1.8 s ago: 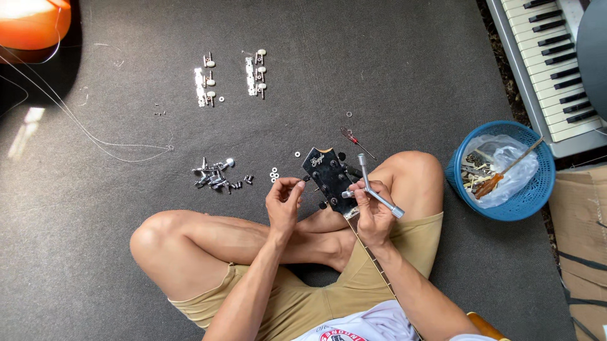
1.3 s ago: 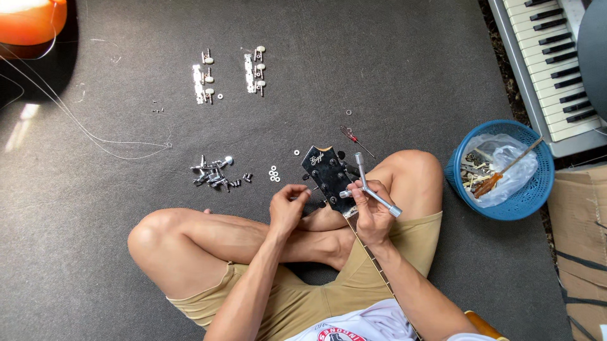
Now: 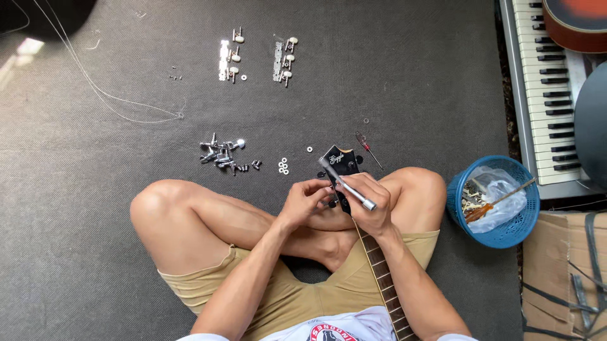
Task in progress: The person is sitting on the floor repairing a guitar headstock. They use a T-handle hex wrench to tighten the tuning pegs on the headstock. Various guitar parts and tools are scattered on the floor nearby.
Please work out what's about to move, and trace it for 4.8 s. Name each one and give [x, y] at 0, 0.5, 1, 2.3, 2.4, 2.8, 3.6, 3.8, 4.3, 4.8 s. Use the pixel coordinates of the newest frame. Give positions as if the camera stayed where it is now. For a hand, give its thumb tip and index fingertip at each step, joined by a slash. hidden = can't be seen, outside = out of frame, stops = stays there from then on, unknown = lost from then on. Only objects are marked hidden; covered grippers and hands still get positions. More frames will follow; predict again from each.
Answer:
silver three-way socket wrench: [344, 186] [350, 185] [348, 182] [342, 183] [345, 184] [333, 175] [329, 182] [325, 182] [323, 187] [342, 172]
left hand: [333, 190]/[335, 184] [322, 183]/[325, 181] [319, 184]/[321, 181] [321, 174]/[320, 159] [328, 174]/[325, 158] [333, 176]/[328, 159] [339, 194]/[335, 183] stops
right hand: [339, 185]/[339, 182] [341, 184]/[344, 185] [344, 183]/[347, 185] [336, 186]/[339, 184] [341, 189]/[343, 185] [342, 186]/[339, 179] [342, 187]/[345, 190] [342, 188]/[345, 191] [340, 188]/[342, 192] [353, 178]/[352, 179]

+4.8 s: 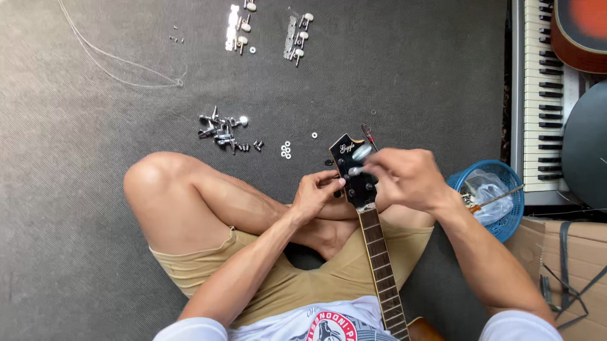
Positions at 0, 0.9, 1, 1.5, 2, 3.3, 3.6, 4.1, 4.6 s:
silver three-way socket wrench: [361, 161] [349, 167] [351, 165] [341, 171] [339, 172] [341, 177] [343, 185] [346, 190] [352, 201]
right hand: [372, 168]/[371, 169] [359, 178]/[362, 178] [357, 180]/[364, 180] [354, 179]/[358, 181] [351, 179]/[354, 182] [353, 182]/[356, 178] [369, 184]/[362, 182] [369, 185]/[357, 177] [364, 181]/[353, 182]

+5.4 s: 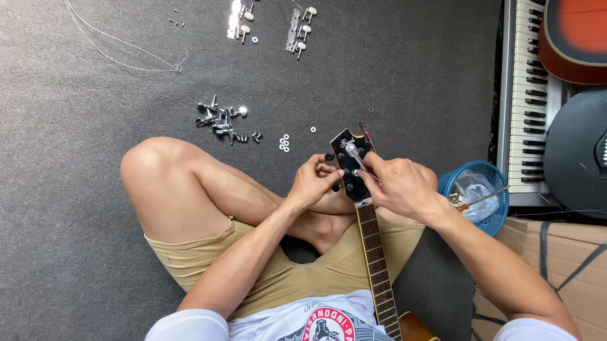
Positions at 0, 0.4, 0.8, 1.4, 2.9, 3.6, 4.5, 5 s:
silver three-way socket wrench: [358, 161] [357, 157] [357, 154] [354, 157] [346, 161] [336, 164] [345, 152] [359, 156]
left hand: [342, 175]/[331, 160] [344, 170]/[337, 166] [342, 170]/[342, 165] [340, 172]/[342, 166] [337, 175]/[339, 163] [335, 176]/[338, 165] [342, 175]/[343, 166] [343, 173]/[345, 165]
right hand: [366, 173]/[370, 171] [363, 171]/[366, 170] [358, 168]/[361, 168] [351, 170]/[354, 171] [344, 173]/[352, 171] [340, 175]/[349, 170] [356, 165]/[367, 165] [360, 172]/[360, 168]

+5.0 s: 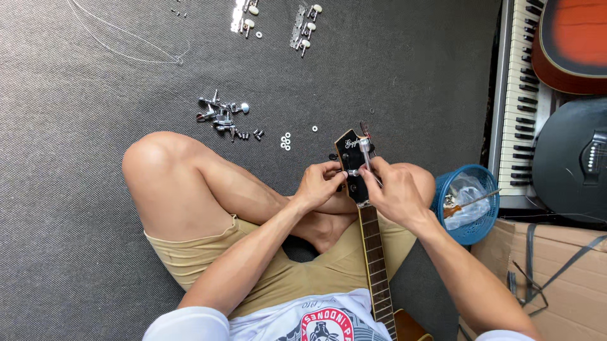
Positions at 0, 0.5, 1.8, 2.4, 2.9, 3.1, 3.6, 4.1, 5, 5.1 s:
silver three-way socket wrench: [366, 158] [360, 158] [345, 166] [344, 166] [345, 180] [345, 191] [373, 159] [364, 158] [350, 165] [349, 161]

